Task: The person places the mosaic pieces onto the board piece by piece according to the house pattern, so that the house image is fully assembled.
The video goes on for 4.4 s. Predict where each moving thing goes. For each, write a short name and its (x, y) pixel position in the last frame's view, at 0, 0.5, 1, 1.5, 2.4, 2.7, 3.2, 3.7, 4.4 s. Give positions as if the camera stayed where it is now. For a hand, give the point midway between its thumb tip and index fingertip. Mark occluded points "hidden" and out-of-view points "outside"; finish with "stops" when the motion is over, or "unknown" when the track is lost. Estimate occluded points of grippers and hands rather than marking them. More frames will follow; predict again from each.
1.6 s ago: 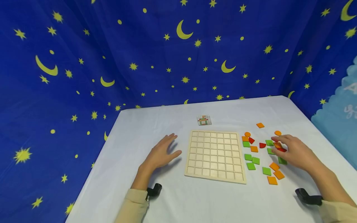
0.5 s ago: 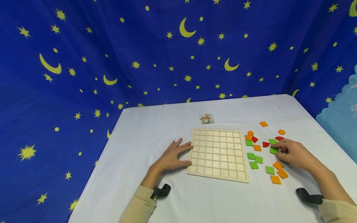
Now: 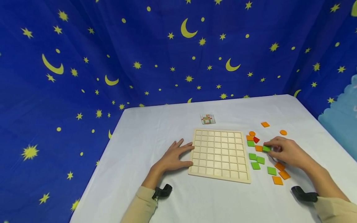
green square tile: (267, 149) (256, 148) (247, 148) (236, 147) (224, 148) (220, 149) (214, 150) (208, 153) (203, 156)
right hand: (264, 150) (255, 149) (245, 149) (235, 149) (222, 148) (218, 149) (212, 150) (206, 154) (202, 157)

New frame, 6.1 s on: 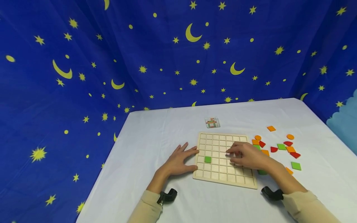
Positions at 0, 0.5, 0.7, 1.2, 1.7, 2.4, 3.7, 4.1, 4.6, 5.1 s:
green square tile: (259, 160) (259, 160) (259, 160) (259, 160) (259, 161) (258, 160) (234, 158) (227, 159) (219, 159) (213, 161)
right hand: (227, 158) (243, 160) (250, 161) (259, 161) (256, 163) (254, 162) (231, 159) (225, 160) (217, 161) (211, 163)

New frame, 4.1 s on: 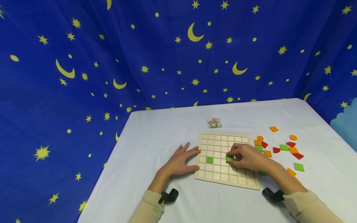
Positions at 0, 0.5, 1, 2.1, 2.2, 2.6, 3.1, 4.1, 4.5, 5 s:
green square tile: (229, 159) (221, 160) (215, 161) (208, 166) stops
right hand: (226, 160) (218, 161) (213, 163) (206, 168) (205, 168) (213, 165) (228, 164) (258, 166) (259, 172) (261, 173)

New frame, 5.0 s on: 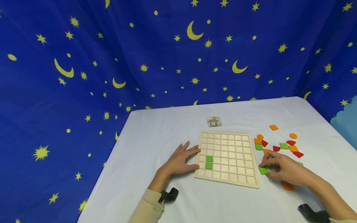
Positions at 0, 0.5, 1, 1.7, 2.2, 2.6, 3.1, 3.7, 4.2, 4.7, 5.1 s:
green square tile: (263, 170) (263, 168) (260, 167) (252, 165) (246, 165) (240, 166) (234, 166) (226, 166) (219, 168) (212, 171) (209, 173)
right hand: (260, 172) (260, 171) (256, 169) (249, 167) (243, 167) (238, 167) (232, 166) (223, 167) (216, 170) (209, 172) (207, 174)

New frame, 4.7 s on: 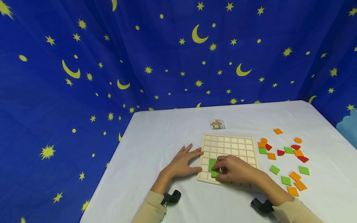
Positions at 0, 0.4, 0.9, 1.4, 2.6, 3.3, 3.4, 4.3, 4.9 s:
right hand: (212, 175) (210, 177) (209, 179) (212, 176) (243, 168) (258, 164) (260, 163) (276, 159) (275, 159)

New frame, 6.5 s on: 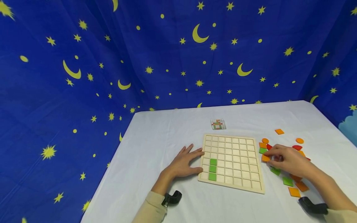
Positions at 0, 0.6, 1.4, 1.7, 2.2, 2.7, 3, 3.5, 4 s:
orange square tile: (266, 159) (254, 162) (243, 167) (240, 169) (232, 172) (226, 175) (223, 177) stops
right hand: (264, 160) (253, 163) (241, 169) (237, 171) (229, 173) (224, 176) (220, 178) (218, 180) (224, 175)

